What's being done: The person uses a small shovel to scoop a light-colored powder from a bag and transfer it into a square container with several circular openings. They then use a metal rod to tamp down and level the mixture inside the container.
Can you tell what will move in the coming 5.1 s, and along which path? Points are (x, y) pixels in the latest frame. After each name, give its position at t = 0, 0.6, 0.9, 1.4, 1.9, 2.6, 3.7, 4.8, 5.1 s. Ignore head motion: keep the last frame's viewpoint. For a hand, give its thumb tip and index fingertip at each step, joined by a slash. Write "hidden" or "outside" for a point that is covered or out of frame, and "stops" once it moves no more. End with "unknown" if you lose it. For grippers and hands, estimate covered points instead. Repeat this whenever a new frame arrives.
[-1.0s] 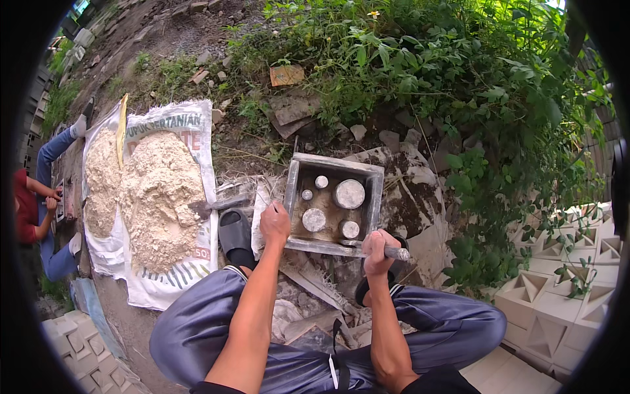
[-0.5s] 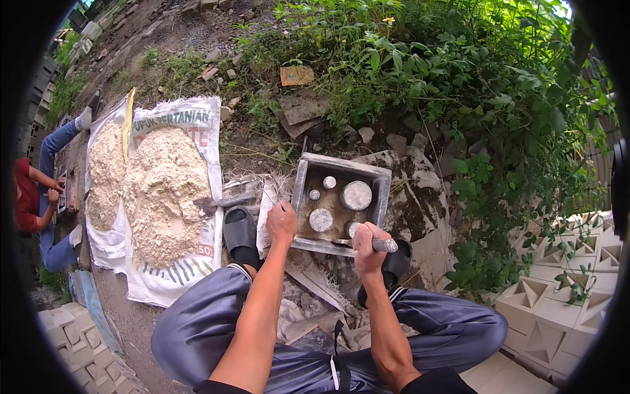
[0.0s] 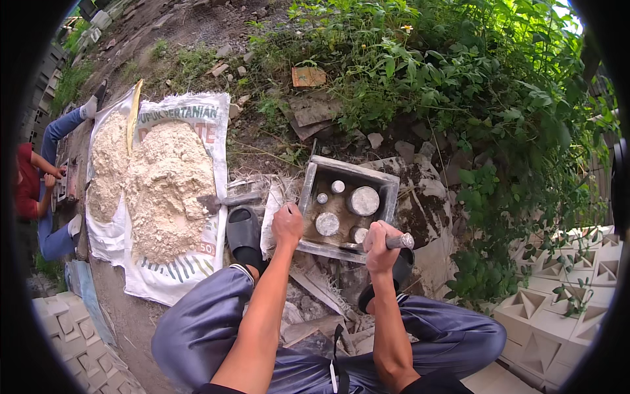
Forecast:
metal tamping rod: (392, 241) (395, 256) (381, 252) (383, 253) (400, 257) (413, 261) (354, 254) (350, 224) (333, 253)
right hand: (376, 223)/(375, 242) (375, 232)/(372, 254) (365, 229)/(364, 250) (363, 231)/(363, 252) (380, 233)/(378, 253) (400, 236)/(396, 256) (337, 234)/(340, 248) (340, 202)/(331, 224) (311, 232)/(317, 249)

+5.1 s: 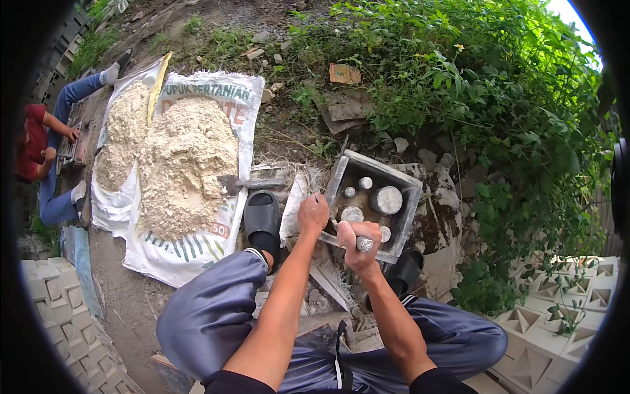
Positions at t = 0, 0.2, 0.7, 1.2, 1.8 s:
metal tamping rod: (361, 242) (392, 214) (386, 198) (404, 206) (395, 227)
right hand: (343, 220)/(345, 237) (383, 190)/(372, 214) (381, 180)/(373, 201) (389, 182)/(383, 207) (380, 201)/(370, 220)

